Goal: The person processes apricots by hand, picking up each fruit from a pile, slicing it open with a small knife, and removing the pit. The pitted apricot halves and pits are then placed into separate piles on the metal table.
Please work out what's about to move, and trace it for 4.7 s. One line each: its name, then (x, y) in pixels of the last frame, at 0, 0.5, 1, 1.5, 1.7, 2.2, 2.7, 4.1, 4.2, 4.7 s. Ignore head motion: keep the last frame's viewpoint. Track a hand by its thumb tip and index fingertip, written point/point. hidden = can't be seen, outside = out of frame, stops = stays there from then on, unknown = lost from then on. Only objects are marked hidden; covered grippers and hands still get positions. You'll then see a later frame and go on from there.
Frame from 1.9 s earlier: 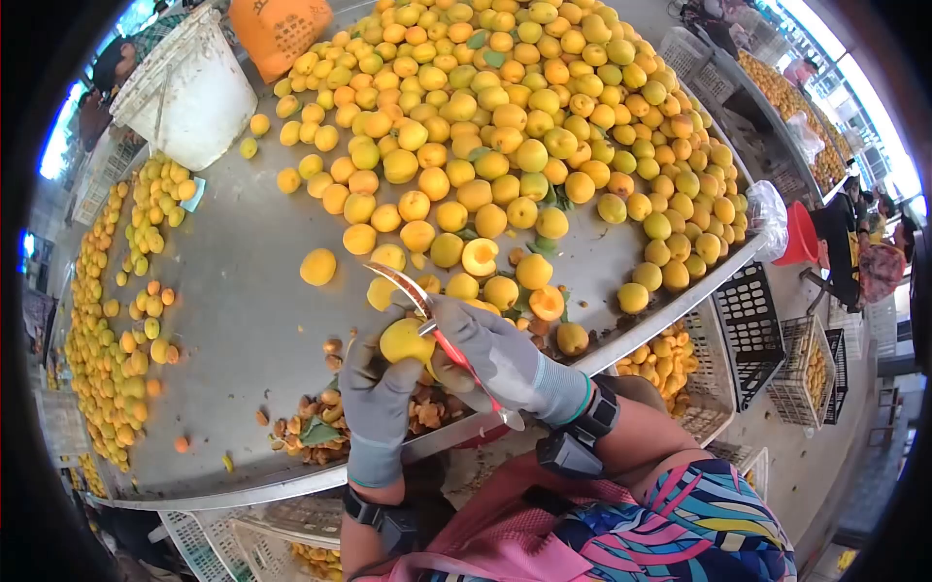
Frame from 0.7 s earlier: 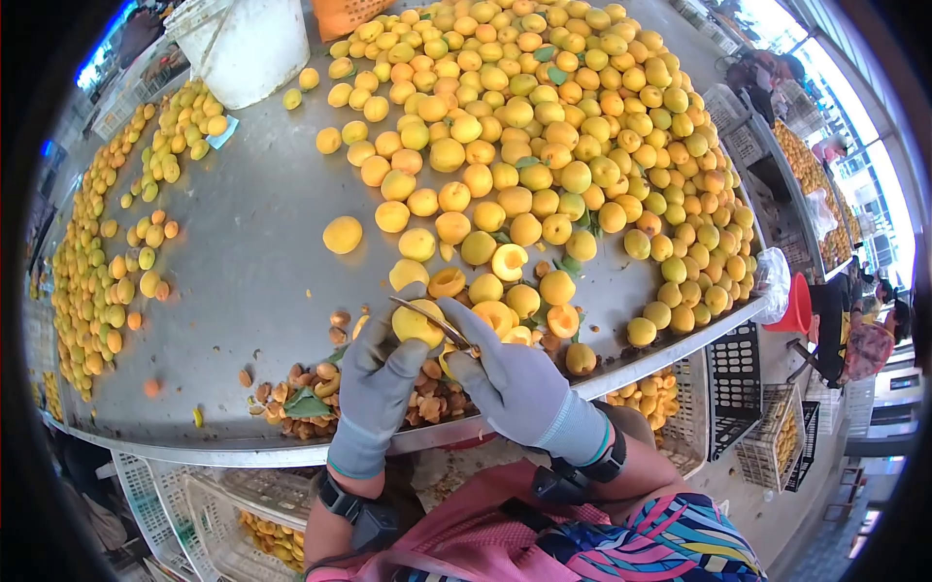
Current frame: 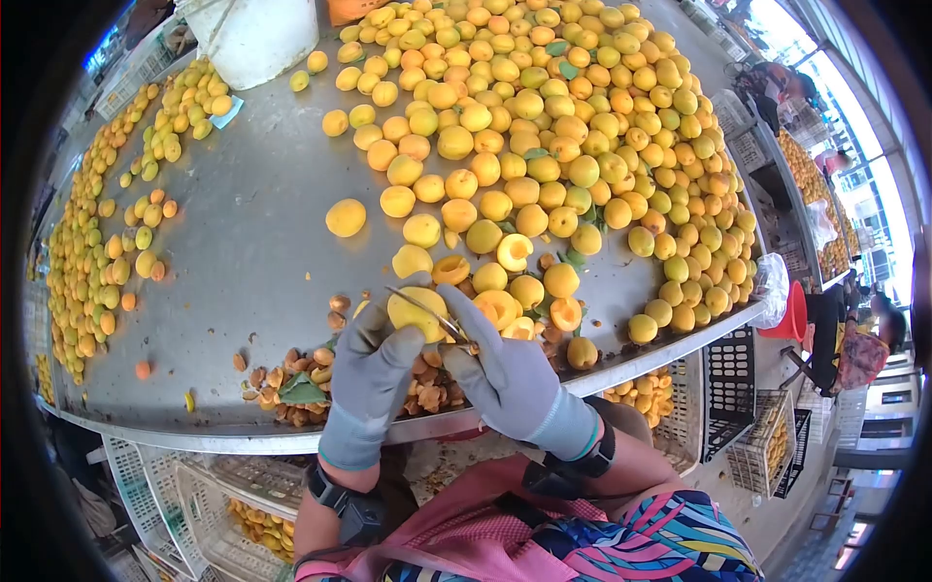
red-handled curved knife: (449, 329) (452, 321) (446, 322) (458, 321) (461, 322) (457, 325) (456, 331) (449, 347) (452, 349) (461, 375)
yellow apricot: (417, 313) (422, 305) (424, 313) (435, 313) (439, 314) (434, 309) (430, 315) (425, 340) (428, 343) (443, 367)
left hand: (426, 338)/(421, 283) (424, 321)/(423, 287) (418, 329)/(415, 299) (424, 317)/(436, 297) (427, 318)/(444, 304) (450, 337)/(430, 297) (425, 324)/(424, 295) (454, 351)/(439, 324) (460, 354)/(442, 328) (474, 378)/(459, 353)
right hand: (450, 368)/(454, 284) (451, 357)/(460, 275) (443, 357)/(451, 275) (454, 360)/(466, 282) (463, 359)/(473, 281) (457, 355)/(467, 278) (454, 358)/(464, 276) (456, 381)/(439, 301) (462, 383)/(440, 304) (482, 406)/(456, 321)

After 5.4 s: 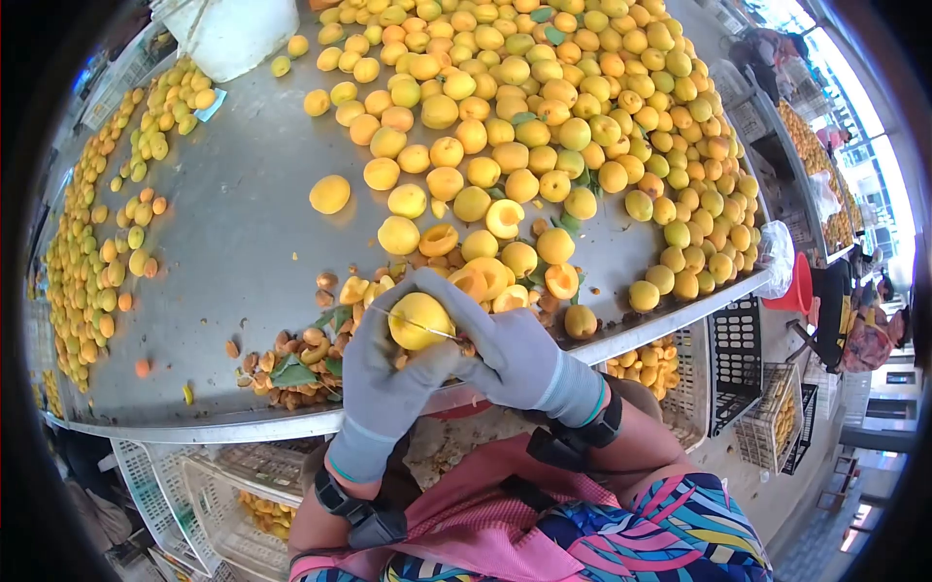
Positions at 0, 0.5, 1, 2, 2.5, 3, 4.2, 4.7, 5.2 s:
red-handled curved knife: (449, 336) (440, 359) (440, 369) (468, 368) (475, 331) (484, 314) (465, 311) (529, 263) (551, 281)
yellow apricot: (419, 322) (421, 348) (425, 361) (436, 359) (442, 318) (442, 317) (444, 317) (486, 282) (511, 265)
apricot half: hidden hidden hidden hidden hidden hidden hidden (443, 338) (419, 319)
left hand: (449, 339)/(416, 287) (465, 357)/(439, 317) (467, 373)/(467, 352) (462, 376)/(467, 358) (455, 330)/(439, 307) (404, 303)/(437, 316) (414, 313)/(457, 313) (438, 336)/(465, 312) (431, 321)/(435, 274)
right hand: (445, 364)/(433, 269) (437, 392)/(405, 301) (439, 399)/(397, 323) (456, 396)/(420, 333) (447, 358)/(433, 282) (450, 357)/(446, 252) (442, 344)/(441, 246) (502, 267)/(501, 197) (538, 253)/(516, 203)

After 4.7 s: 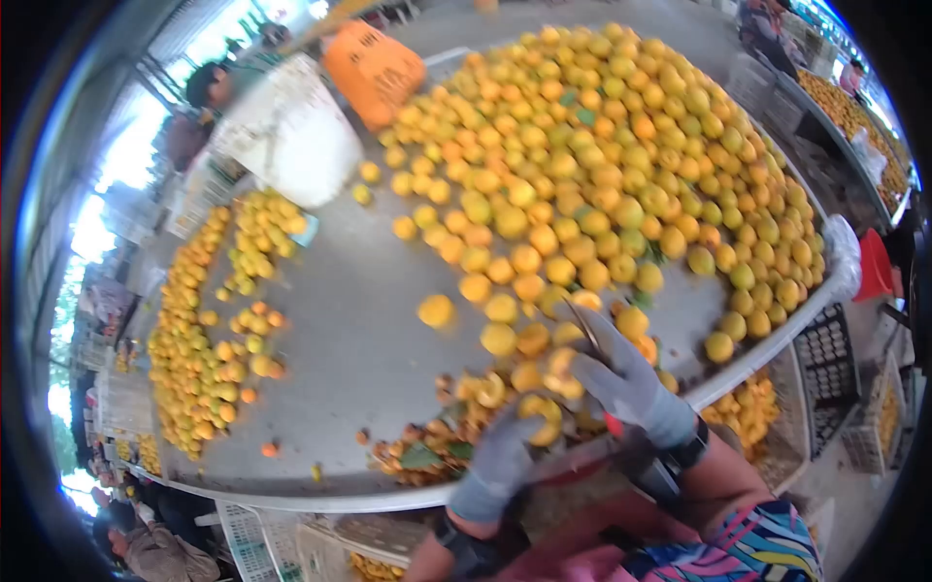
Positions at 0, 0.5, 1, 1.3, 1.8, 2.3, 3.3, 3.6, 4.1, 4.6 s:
red-handled curved knife: (597, 354) (615, 365) (611, 370) (610, 368) (584, 365) (648, 317) (665, 336) (698, 362) (682, 368) (667, 384)
yellow apricot: (565, 374) (582, 359) (577, 371) (573, 371) (546, 380) (520, 378) (526, 396) (552, 401) (558, 406) (563, 409)
apricot half: (540, 419) (515, 407) (493, 396) (481, 383) (462, 383) stops
left hand: (534, 419)/(555, 397) (527, 409)/(528, 370) (512, 402)/(511, 373) (486, 383)/(466, 350) (555, 393)/(543, 356) (522, 381)/(518, 360) (555, 397)/(539, 376) (580, 404)/(569, 383) (592, 411)/(578, 391) (602, 415)/(581, 385)
right hand: (575, 362)/(568, 304) (599, 347)/(580, 306) (593, 359)/(571, 318) (589, 362)/(569, 317) (564, 388)/(543, 335) (622, 323)/(644, 268) (625, 324)/(616, 296) (654, 357)/(644, 312) (615, 366)/(601, 350) (575, 407)/(576, 380)

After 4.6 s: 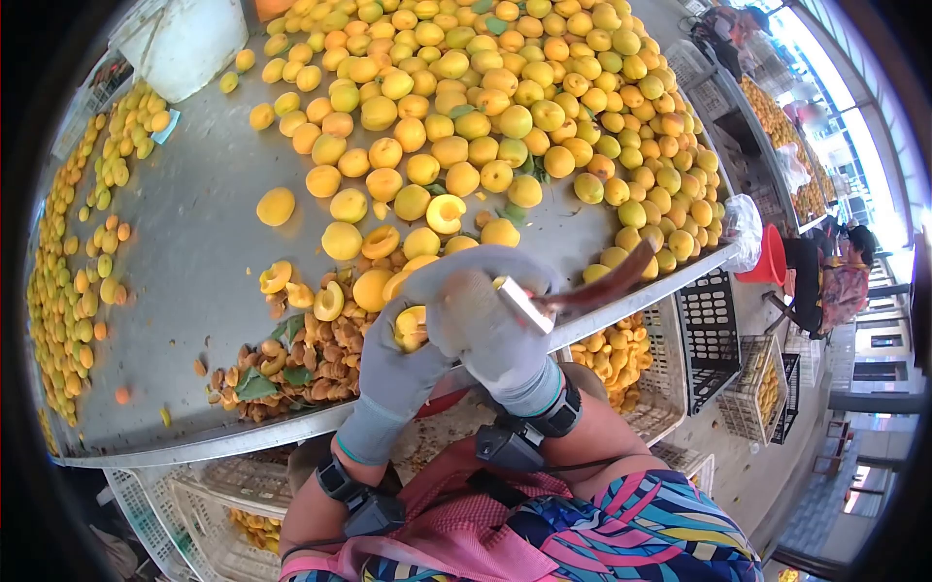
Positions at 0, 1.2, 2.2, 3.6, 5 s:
red-handled curved knife: (550, 303) (477, 296) (446, 250) (526, 240) (544, 202)
yellow apricot: (412, 327) (426, 370) (344, 289) (369, 299) (423, 335)
left hand: (461, 339)/(436, 300) (423, 338)/(439, 327) (352, 310)/(334, 255) (383, 312)/(372, 271) (448, 349)/(440, 309)
right hand: (424, 322)/(425, 285) (400, 342)/(396, 303) (410, 241)/(403, 236) (459, 226)/(445, 207) (522, 189)/(500, 221)

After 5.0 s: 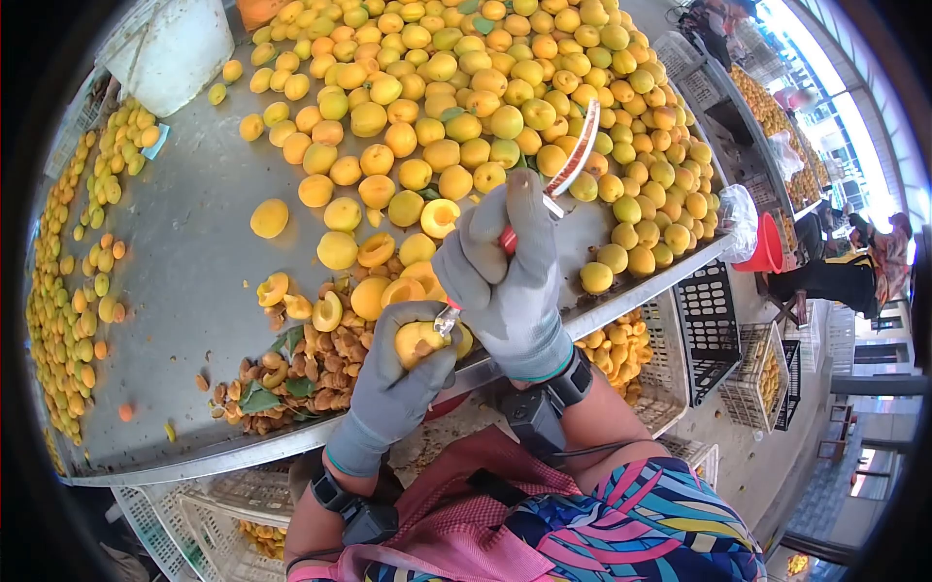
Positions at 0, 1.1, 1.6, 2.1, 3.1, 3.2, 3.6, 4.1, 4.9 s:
red-handled curved knife: (539, 208) (565, 305) (526, 317) (565, 224) (405, 309) (405, 308) (418, 287) (418, 273) (461, 217)
yellow apricot: (422, 343) (416, 335) (405, 339) (415, 337) (389, 343) (389, 347) (403, 342) (388, 324) (403, 299)
left hand: (449, 356)/(438, 317) (453, 349)/(434, 303) (443, 348)/(425, 312) (441, 347)/(427, 299) (359, 327)/(363, 288) (360, 331)/(360, 286) (387, 338)/(369, 291) (395, 329)/(377, 288) (323, 297)/(322, 288)
right hand: (515, 196)/(495, 229) (446, 305)/(474, 258) (445, 333)/(450, 283) (552, 189)/(513, 227) (376, 336)/(378, 300) (376, 337)/(380, 302) (384, 309)/(386, 293) (387, 282)/(390, 314) (439, 232)/(458, 241)

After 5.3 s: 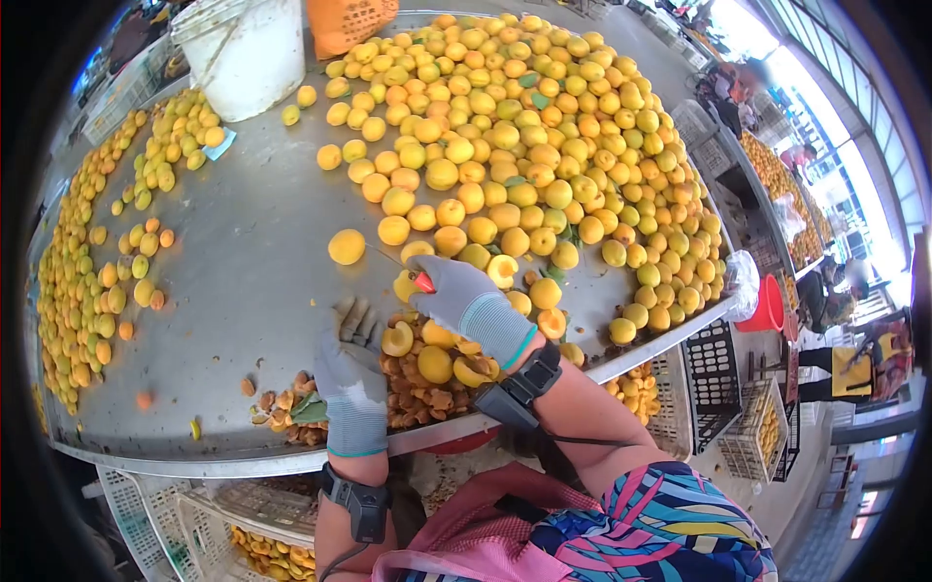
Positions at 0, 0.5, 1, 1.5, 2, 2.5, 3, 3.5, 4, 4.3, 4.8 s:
red-handled curved knife: (418, 278) (425, 277) (500, 303) (512, 320) (511, 335) (491, 329) (484, 337) (476, 342) stops
yellow apricot: (406, 287) (406, 292) (426, 315) (466, 329) (464, 343) (447, 331) (436, 323) stops
left hand: (324, 312)/(346, 297) (344, 308)/(359, 296) (399, 321)/(429, 300) (489, 351)/(463, 297) (496, 371)/(461, 309) (476, 353)/(439, 299) (437, 333)/(429, 290) (453, 340)/(423, 289) (449, 348)/(441, 310) (444, 339)/(450, 309) (447, 341)/(441, 310)
right hand: (413, 300)/(417, 265) (415, 310)/(413, 272) (478, 333)/(468, 295) (514, 331)/(493, 298) (496, 351)/(505, 291) (513, 318)/(459, 331) (481, 361)/(480, 298) (476, 370)/(475, 299) (475, 373)/(472, 300) (471, 365)/(477, 295) (478, 369)/(473, 304)

